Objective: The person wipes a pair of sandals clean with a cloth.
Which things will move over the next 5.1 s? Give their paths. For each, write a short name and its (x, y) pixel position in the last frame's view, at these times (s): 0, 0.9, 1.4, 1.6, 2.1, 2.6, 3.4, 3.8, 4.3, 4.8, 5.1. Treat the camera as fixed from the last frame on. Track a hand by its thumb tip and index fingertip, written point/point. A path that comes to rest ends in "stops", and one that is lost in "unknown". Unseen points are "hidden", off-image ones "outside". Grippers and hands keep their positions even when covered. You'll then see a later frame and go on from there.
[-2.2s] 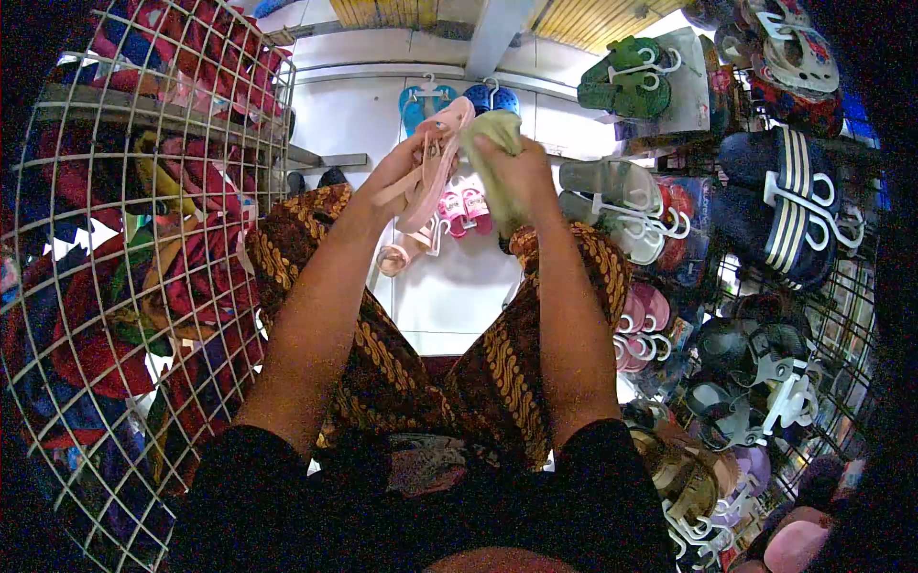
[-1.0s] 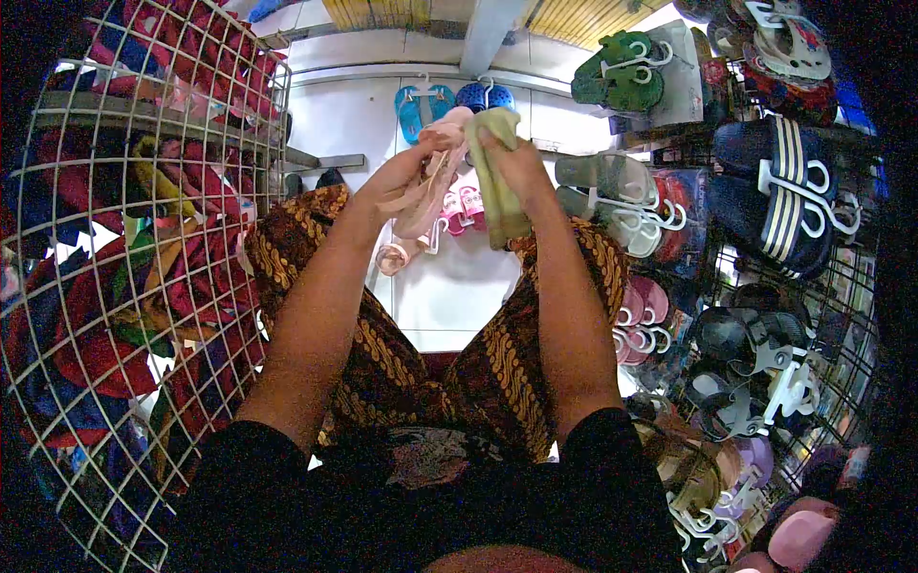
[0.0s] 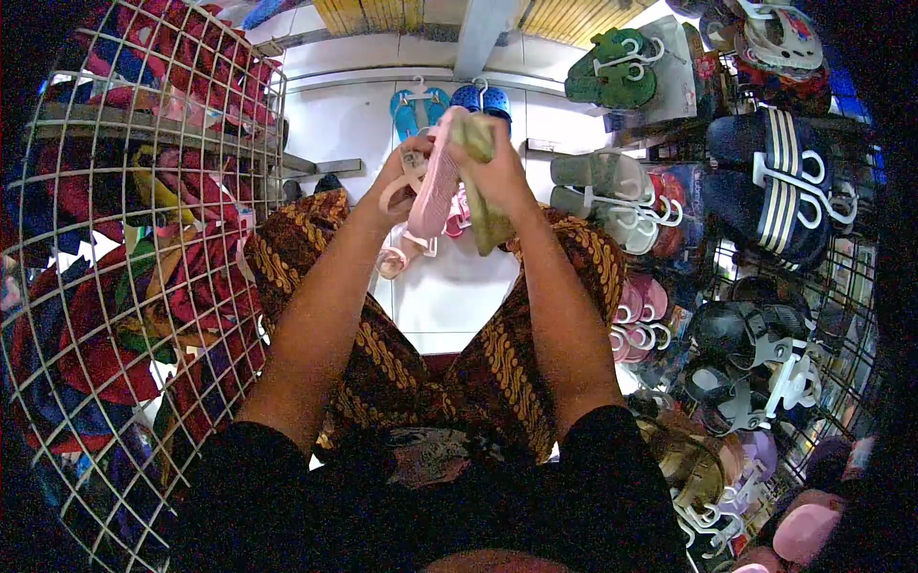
pale pink strappy sandal: (436, 175) (445, 175) (432, 169) (450, 178) (450, 186) (437, 175) (469, 187) (428, 151) (427, 152) (427, 164) (422, 165)
light green cloth: (479, 172) (486, 142) (461, 169) (476, 176) (477, 170) (469, 176) (496, 172) (498, 167) (480, 180) (479, 185) (470, 181)
left hand: (433, 144)/(450, 144) (434, 143)/(457, 149) (431, 140)/(446, 144) (448, 156)/(459, 160) (443, 152)/(461, 166) (428, 143)/(451, 153) (462, 166)/(474, 170) (359, 120)/(430, 123) (412, 125)/(444, 136) (421, 137)/(446, 151) (415, 133)/(443, 145)
right hand: (455, 146)/(481, 115) (464, 143)/(487, 109) (448, 155)/(461, 125) (464, 140)/(478, 126) (459, 147)/(478, 126) (449, 156)/(461, 126) (505, 122)/(509, 121) (521, 115)/(492, 127) (461, 145)/(468, 131) (451, 167)/(460, 147) (443, 174)/(450, 147)

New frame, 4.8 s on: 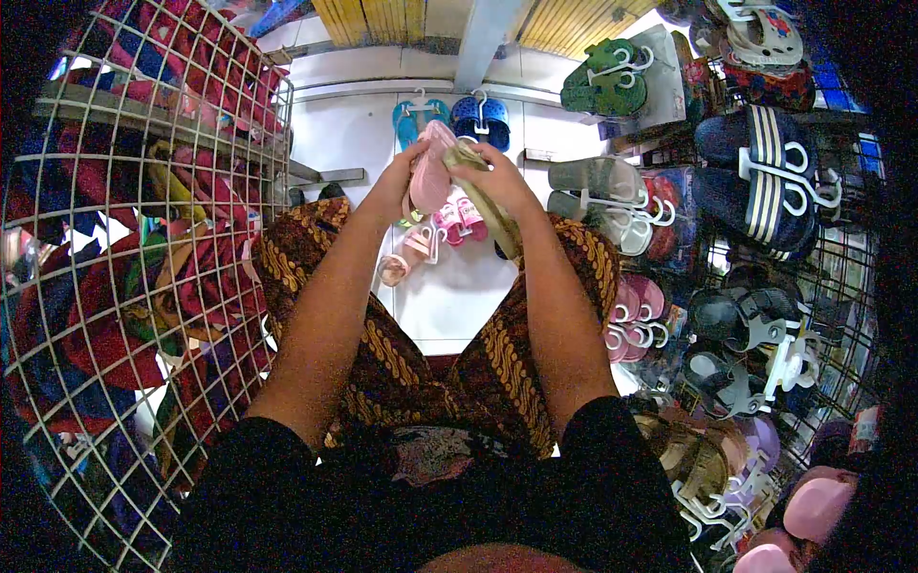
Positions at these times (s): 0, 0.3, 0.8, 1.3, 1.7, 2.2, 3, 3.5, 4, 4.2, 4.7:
pale pink strappy sandal: (430, 169) (425, 169) (410, 151) (412, 145) (416, 150) (441, 177) (453, 182) (448, 163) (457, 162) (446, 151) (431, 157)
light green cloth: (479, 189) (471, 184) (438, 182) (424, 178) (440, 172) (477, 145) (530, 174) (516, 173) (536, 161) (502, 169) (473, 140)
left hand: (424, 143)/(448, 157) (419, 139)/(445, 151) (408, 135)/(433, 144) (405, 139)/(429, 143) (398, 127)/(426, 131) (441, 150)/(449, 152) (435, 172)/(462, 169) (414, 127)/(461, 145) (425, 144)/(465, 158) (426, 137)/(464, 148) (420, 139)/(448, 145)
right hand: (453, 171)/(462, 153) (446, 177)/(452, 153) (425, 196)/(430, 161) (419, 198)/(422, 161) (425, 188)/(434, 152) (460, 158)/(480, 127) (526, 125)/(528, 127) (529, 117)/(519, 124) (558, 114)/(539, 118) (506, 119)/(504, 118) (458, 153)/(477, 123)

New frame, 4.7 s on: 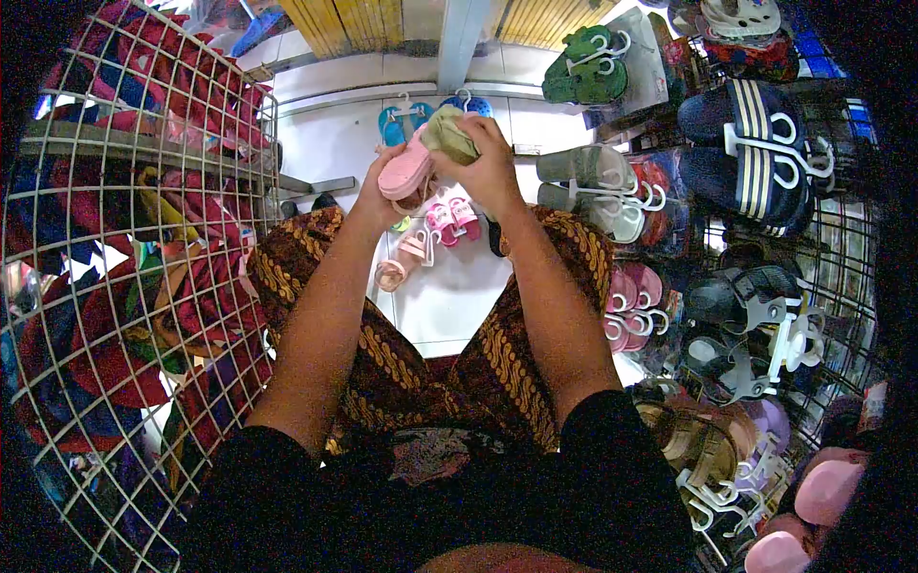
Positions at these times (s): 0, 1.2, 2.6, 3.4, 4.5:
pale pink strappy sandal: (413, 160) (417, 156) (420, 155) (406, 157) (371, 150)
light green cloth: (452, 140) (460, 158) (492, 157) (451, 185) (436, 201)
left hand: (401, 144)/(429, 147) (398, 144)/(422, 149) (396, 145)/(429, 156) (387, 143)/(415, 144) (359, 137)/(368, 143)
right hand: (438, 155)/(455, 123) (444, 161)/(460, 133) (473, 134)/(498, 117) (433, 165)/(439, 143) (414, 179)/(420, 155)

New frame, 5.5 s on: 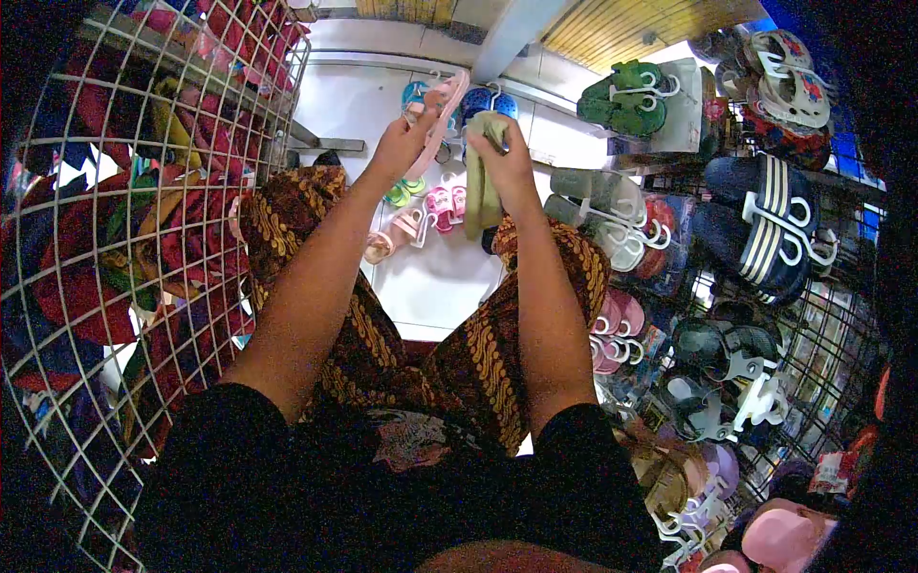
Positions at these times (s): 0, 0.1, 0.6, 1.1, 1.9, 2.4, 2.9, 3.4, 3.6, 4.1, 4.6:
pale pink strappy sandal: (440, 123) (440, 123) (452, 127) (459, 133) (467, 151) (448, 142) (427, 125) (450, 116) (472, 121) (484, 124) (441, 144)
light green cloth: (480, 169) (480, 155) (479, 144) (468, 170) (517, 172) (489, 171) (456, 175) (505, 162) (503, 160) (502, 171) (510, 178)
left hand: (430, 111)/(433, 128) (430, 115)/(442, 131) (442, 127)/(442, 132) (452, 135)/(443, 142) (459, 139)/(463, 148) (443, 124)/(449, 151) (426, 120)/(425, 143) (441, 135)/(440, 117) (462, 156)/(462, 131) (478, 159)/(467, 106) (408, 95)/(461, 110)
right hand: (470, 137)/(483, 123) (459, 147)/(477, 124) (457, 161)/(475, 133) (447, 177)/(458, 153) (510, 125)/(521, 124) (469, 147)/(479, 128) (438, 172)/(445, 150) (510, 119)/(521, 114) (506, 123)/(528, 119) (514, 121)/(532, 118) (519, 125)/(546, 126)

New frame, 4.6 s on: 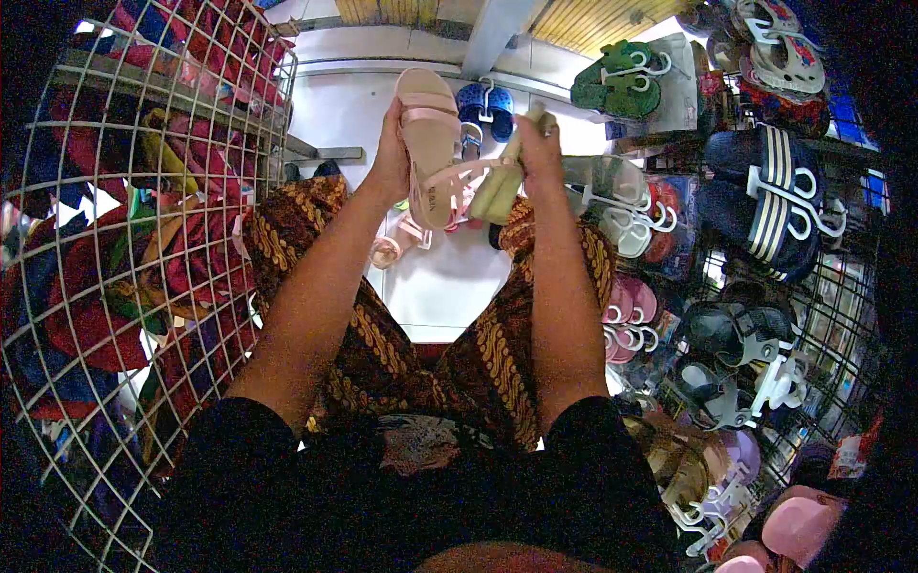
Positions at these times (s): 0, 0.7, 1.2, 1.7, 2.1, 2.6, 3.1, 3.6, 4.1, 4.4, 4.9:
pale pink strappy sandal: (432, 145) (419, 133) (407, 116) (394, 105) (401, 102) (405, 101) (390, 115) (425, 139) (436, 155) stops
light green cloth: (508, 172) (453, 159) (427, 135) (419, 134) (421, 124) (427, 120) (416, 136) (542, 121) (479, 114) stops
left hand: (394, 99)/(449, 109) (394, 100)/(428, 100) (371, 92)/(420, 90) (353, 95)/(411, 88) (367, 97)/(423, 91) (374, 99)/(417, 89) (352, 98)/(397, 90) (402, 108)/(445, 114) (460, 149)/(459, 140) (462, 161)/(458, 141) (457, 155)/(458, 155)
right hand: (511, 117)/(539, 116) (430, 151)/(466, 128) (422, 155)/(435, 115) (415, 152)/(424, 123) (418, 146)/(422, 119) (423, 141)/(421, 112) (421, 163)/(419, 137) (543, 114)/(559, 89) (494, 133)/(509, 114) (488, 130)/(502, 113) (486, 131)/(505, 114)

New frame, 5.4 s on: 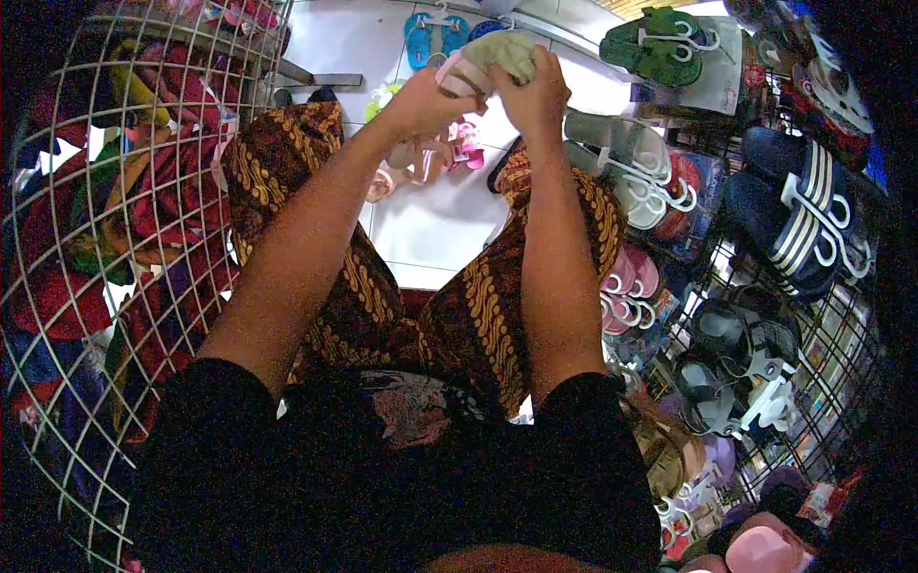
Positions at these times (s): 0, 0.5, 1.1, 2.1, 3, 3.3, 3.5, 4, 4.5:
pale pink strappy sandal: (449, 97) (449, 98) (449, 93) (443, 78) (440, 73) (439, 70) (434, 72) (417, 64) (417, 59)
light green cloth: (501, 57) (502, 59) (504, 60) (495, 69) (485, 72) (480, 77) (512, 84) (482, 71) (459, 103)
left hand: (479, 108)/(478, 93) (476, 103)/(474, 88) (469, 104)/(471, 95) (470, 83)/(467, 59) (455, 84)/(451, 19) (468, 90)/(464, 24) (450, 69)/(445, 36) (379, 23)/(424, 24) (386, 25)/(422, 25)
right hand: (490, 64)/(526, 55) (490, 60)/(524, 56) (492, 64)/(518, 62) (484, 65)/(505, 66) (474, 66)/(485, 71) (473, 68)/(487, 75) (507, 61)/(520, 82) (454, 85)/(489, 41) (439, 85)/(442, 65)

